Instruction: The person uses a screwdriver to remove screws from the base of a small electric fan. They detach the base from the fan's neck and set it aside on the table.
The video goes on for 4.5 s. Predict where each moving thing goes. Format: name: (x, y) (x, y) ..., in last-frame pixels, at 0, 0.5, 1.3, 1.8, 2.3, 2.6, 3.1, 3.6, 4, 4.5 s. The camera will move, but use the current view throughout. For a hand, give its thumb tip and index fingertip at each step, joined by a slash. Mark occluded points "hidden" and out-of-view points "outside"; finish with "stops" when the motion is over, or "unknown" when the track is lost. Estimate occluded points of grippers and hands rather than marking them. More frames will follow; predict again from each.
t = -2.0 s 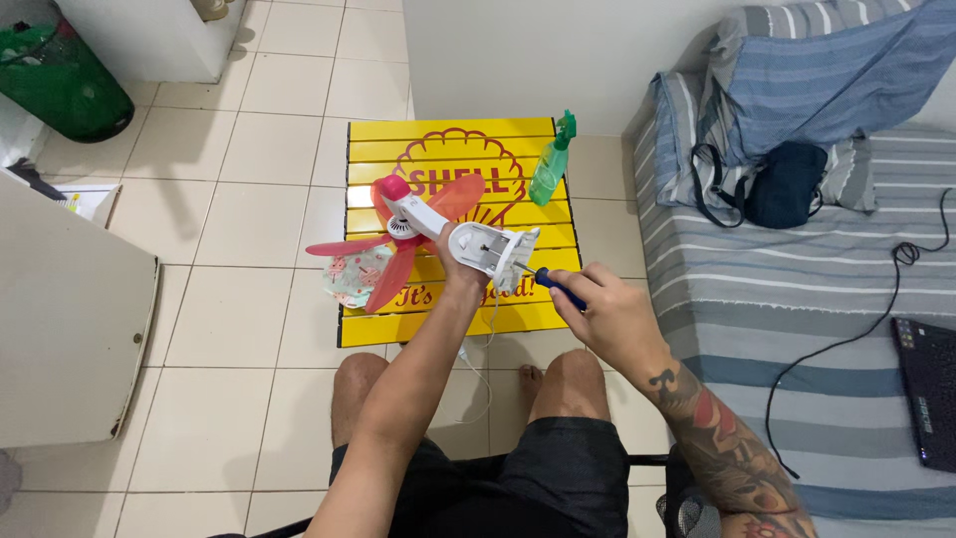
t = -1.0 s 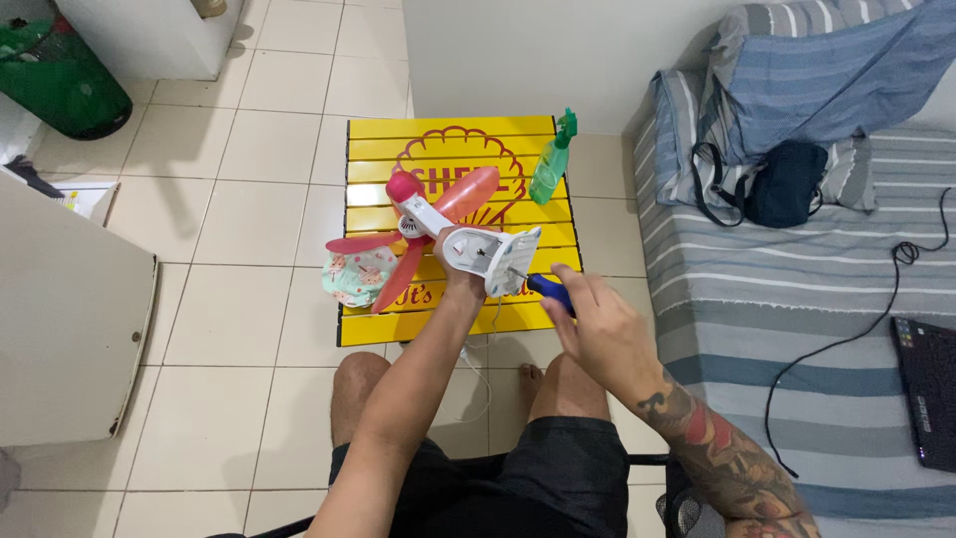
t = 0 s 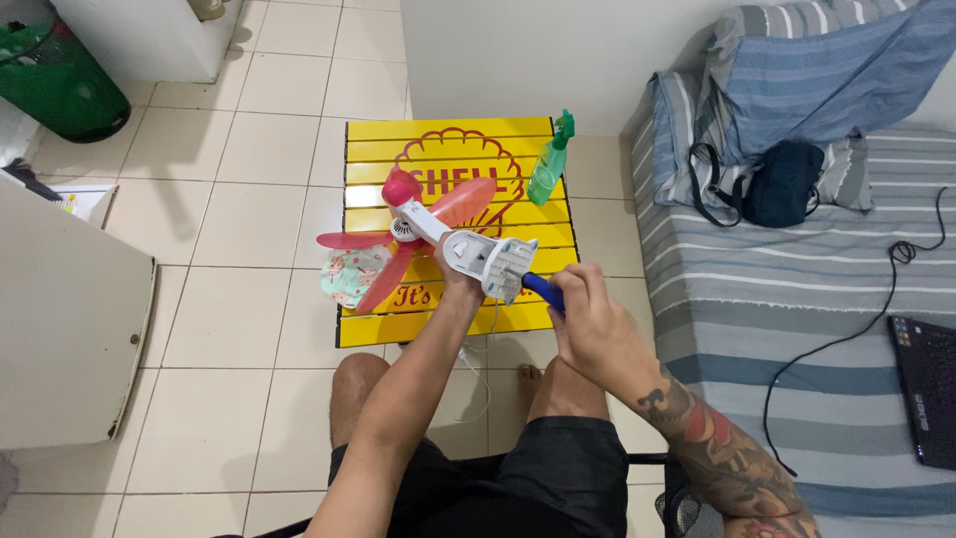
blue-handled screwdriver: (536, 284) (533, 294) (531, 294) (535, 300) (532, 304) (530, 304) (526, 305) (524, 306) stops
right hand: (550, 310)/(559, 279) (544, 323)/(559, 289) (539, 330)/(563, 291) (544, 317)/(559, 303) (542, 337)/(563, 305) (537, 325)/(554, 307) (531, 329)/(546, 310) (531, 322)/(542, 309) (527, 335)/(541, 314) (528, 327)/(546, 309)

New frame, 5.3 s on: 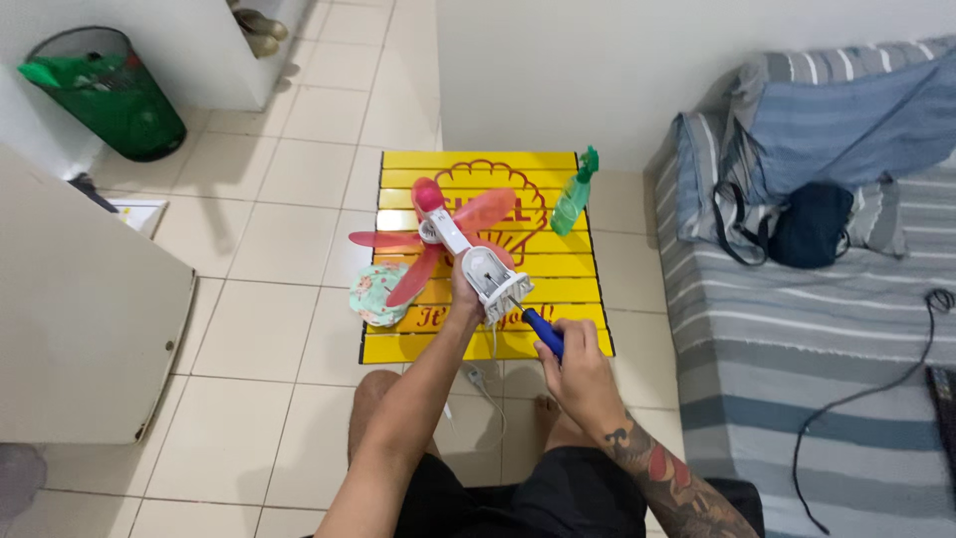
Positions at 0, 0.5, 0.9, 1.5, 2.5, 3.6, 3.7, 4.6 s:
white fan with pink blades: (451, 238) (445, 228) (442, 217) (439, 215) (448, 212) (450, 210) (443, 206) (456, 219)
blue-handled screwdriver: (535, 320) (531, 317) (531, 313) (531, 310) (533, 317) (534, 327) (541, 336) (558, 321)
left hand: (466, 249)/(491, 251) (458, 240)/(491, 246) (456, 230)/(489, 236) (455, 231)/(476, 229) (465, 232)/(479, 236) (465, 228)/(478, 234) (459, 224)/(472, 229) (454, 211)/(475, 215)
right hand: (541, 349)/(560, 327) (536, 337)/(553, 321) (537, 342)/(559, 319) (533, 335)/(547, 311) (544, 328)/(534, 334) (531, 348)/(541, 325) (540, 356)/(550, 335) (561, 342)/(569, 313)

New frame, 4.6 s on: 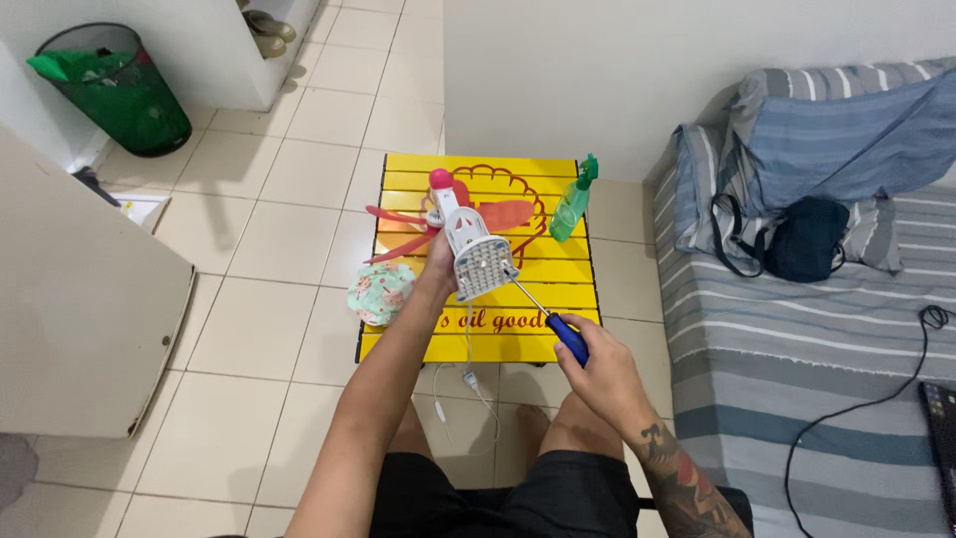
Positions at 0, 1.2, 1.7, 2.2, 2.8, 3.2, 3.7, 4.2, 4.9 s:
blue-handled screwdriver: (556, 323) (541, 302) (547, 314) (517, 322) (506, 320) (532, 327) (574, 318) (552, 324) (553, 317)
left hand: (456, 216)/(476, 221) (457, 220)/(476, 224) (459, 220)/(477, 222) (463, 219)/(481, 220) (465, 220)/(481, 222) (464, 227)/(479, 233) (475, 249)/(490, 256) (469, 224)/(481, 226) (468, 222)/(482, 222)
right hand: (558, 344)/(566, 315) (550, 336)/(552, 305) (553, 343)/(562, 318) (520, 348)/(528, 324) (512, 350)/(523, 316) (544, 348)/(553, 327) (592, 338)/(599, 318) (569, 351)/(579, 330) (568, 344)/(580, 322)

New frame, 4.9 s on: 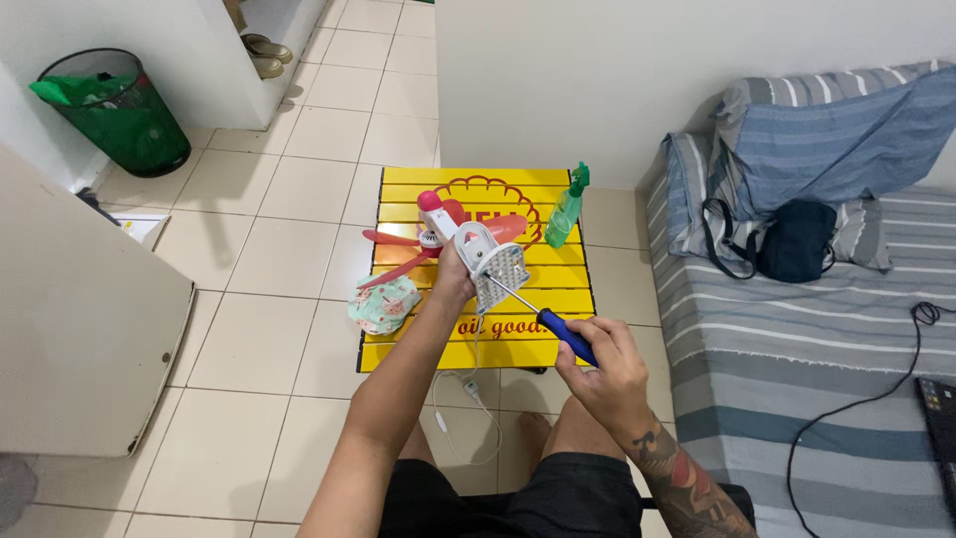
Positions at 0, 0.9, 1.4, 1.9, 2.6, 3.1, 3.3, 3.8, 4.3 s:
left hand: (465, 228)/(479, 228) (464, 231)/(481, 230) (461, 223)/(481, 223) (456, 223)/(469, 226) (459, 225)/(472, 228) (460, 223)/(474, 225) (460, 224)/(474, 224) (463, 216)/(500, 219) (464, 220)/(496, 226)
right hand: (564, 345)/(575, 323) (560, 353)/(581, 313) (547, 360)/(564, 324) (544, 353)/(556, 330) (569, 338)/(586, 320) (567, 345)/(575, 320) (567, 343)/(577, 318) (568, 337)/(582, 318) (576, 338)/(595, 322)

